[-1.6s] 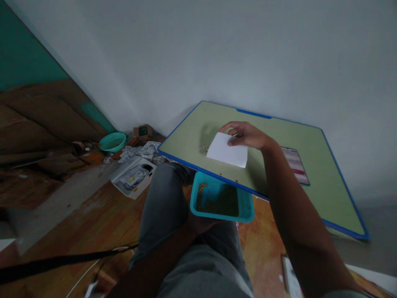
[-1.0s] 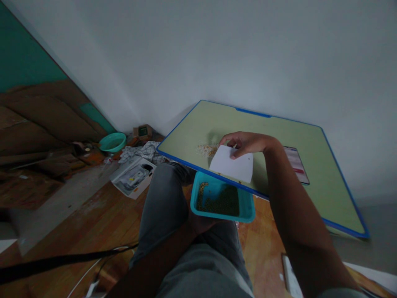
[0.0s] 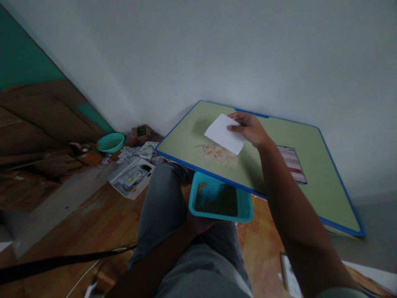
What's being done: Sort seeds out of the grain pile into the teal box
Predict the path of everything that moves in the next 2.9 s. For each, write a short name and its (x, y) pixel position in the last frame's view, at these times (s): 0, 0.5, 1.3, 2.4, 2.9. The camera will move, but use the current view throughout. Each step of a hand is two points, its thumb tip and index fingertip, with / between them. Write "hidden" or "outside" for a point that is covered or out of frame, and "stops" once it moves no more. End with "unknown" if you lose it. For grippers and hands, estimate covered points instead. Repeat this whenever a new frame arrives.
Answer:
white paper card: (225, 134) (223, 141) (227, 141) (225, 140) (222, 143)
left hand: (195, 196)/(214, 193) (196, 197)/(214, 194) (198, 197)/(219, 195) (198, 198)/(220, 197) (201, 202)/(217, 198)
right hand: (226, 129)/(225, 119) (223, 137)/(221, 130) (223, 136)/(223, 129) (221, 134)/(222, 129) (220, 137)/(219, 130)

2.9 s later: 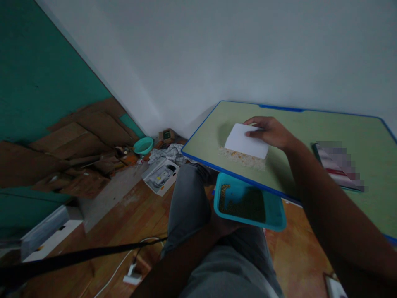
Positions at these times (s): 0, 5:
left hand: (224, 201)/(241, 199) (220, 198)/(234, 194)

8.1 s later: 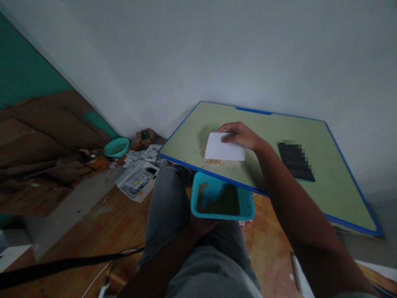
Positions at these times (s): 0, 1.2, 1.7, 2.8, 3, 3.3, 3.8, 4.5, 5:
white paper card: (225, 147) (223, 151) (223, 152) (222, 157) (222, 157) (221, 158) (214, 149) (216, 146) (243, 155)
right hand: (223, 142)/(217, 137) (221, 146)/(216, 141) (221, 148)/(216, 143) (221, 154)/(216, 146) (221, 152)/(217, 145) (220, 153)/(217, 145) (216, 148)/(218, 137) (218, 143)/(221, 131) (244, 152)/(244, 145)

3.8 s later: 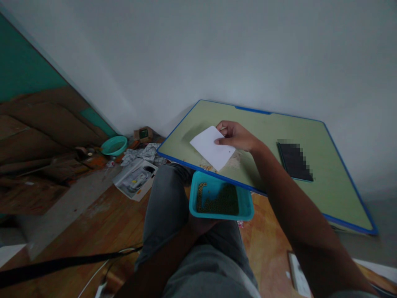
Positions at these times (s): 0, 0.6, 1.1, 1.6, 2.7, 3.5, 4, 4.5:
white paper card: (213, 148) (215, 145) (242, 154) (237, 162) (258, 161) (258, 163) stops
teal rectangular plastic box: (221, 197) (220, 197) (227, 200) (234, 200) (232, 200) (230, 201) stops
right hand: (215, 147)/(217, 136) (217, 142)/(220, 130) (244, 151)/(244, 144) (239, 158)/(237, 149) (263, 154)/(265, 149) (269, 156)/(272, 150) (299, 156)/(302, 149) (283, 160)/(302, 151)

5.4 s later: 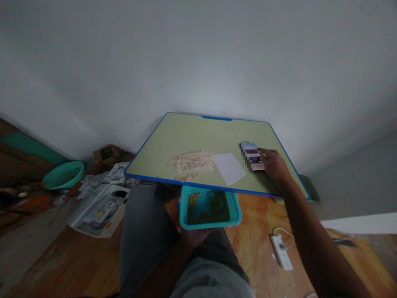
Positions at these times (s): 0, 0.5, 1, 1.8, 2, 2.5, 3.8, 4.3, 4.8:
white paper card: (229, 169) (229, 169) (229, 169) (229, 167) (230, 168) (231, 166) (208, 149) (203, 165) (192, 175)
teal rectangular plastic box: (210, 208) (210, 209) (209, 208) (209, 208) (209, 208) (208, 207) (200, 205) (197, 205) (197, 205)
left hand: (186, 209)/(205, 201) (187, 208)/(206, 200) (185, 209)/(203, 200) (184, 210)/(202, 201) (183, 210)/(203, 201) (183, 210)/(203, 200) (179, 211)/(193, 200) (176, 211)/(190, 200) (177, 213)/(188, 203)
right hand: (263, 157)/(257, 150) (265, 157)/(259, 152) (262, 156)/(261, 151) (224, 173)/(238, 157) (226, 173)/(239, 153) (228, 167)/(236, 154) (212, 147)/(213, 133) (204, 163)/(203, 154) (192, 173)/(187, 165)

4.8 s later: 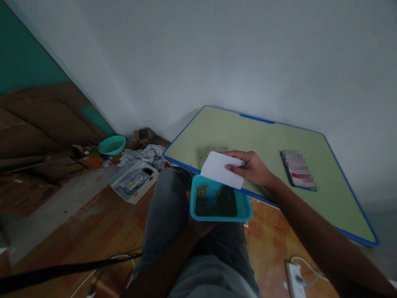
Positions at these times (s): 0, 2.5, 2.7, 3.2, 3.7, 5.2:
white paper card: (223, 170) (247, 153) (247, 158) (256, 160) (253, 161) (248, 169)
teal rectangular plastic box: (220, 200) (226, 206) (225, 206) (225, 208) (225, 208) hidden
right hand: (226, 167)/(220, 158) (247, 148)/(245, 142) (247, 154)/(247, 151) (253, 153)/(254, 151) (250, 154)/(250, 153) (244, 163)/(244, 160)

